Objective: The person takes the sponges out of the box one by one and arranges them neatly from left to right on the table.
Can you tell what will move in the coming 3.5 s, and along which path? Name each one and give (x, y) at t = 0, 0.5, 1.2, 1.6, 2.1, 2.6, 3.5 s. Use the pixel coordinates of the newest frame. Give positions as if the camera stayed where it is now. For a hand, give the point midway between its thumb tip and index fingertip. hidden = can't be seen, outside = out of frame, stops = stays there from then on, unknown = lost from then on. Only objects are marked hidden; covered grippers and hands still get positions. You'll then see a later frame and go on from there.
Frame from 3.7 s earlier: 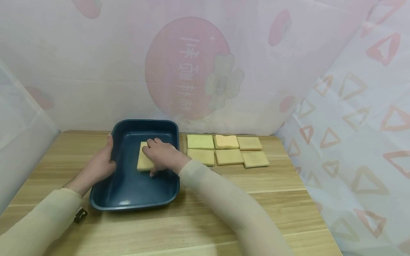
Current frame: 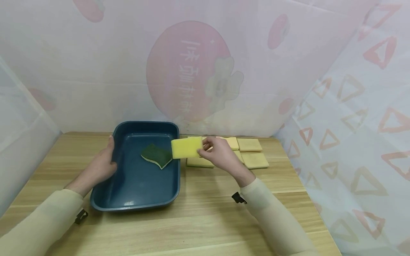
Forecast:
bright yellow rectangular sponge: hidden (196, 154) (206, 168) (203, 175) (202, 176) (201, 175) (198, 177)

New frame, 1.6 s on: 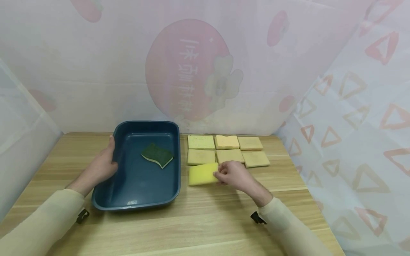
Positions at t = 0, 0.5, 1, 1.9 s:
right hand: (210, 175) (211, 179) (208, 171) (180, 154)

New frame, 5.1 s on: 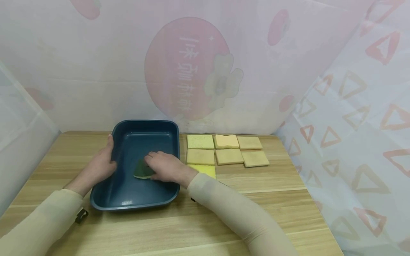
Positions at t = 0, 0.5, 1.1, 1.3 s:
wavy green and yellow scouring sponge: (145, 169) (145, 164) (145, 159) (149, 158)
right hand: (144, 172) (144, 166) (145, 158) (149, 156)

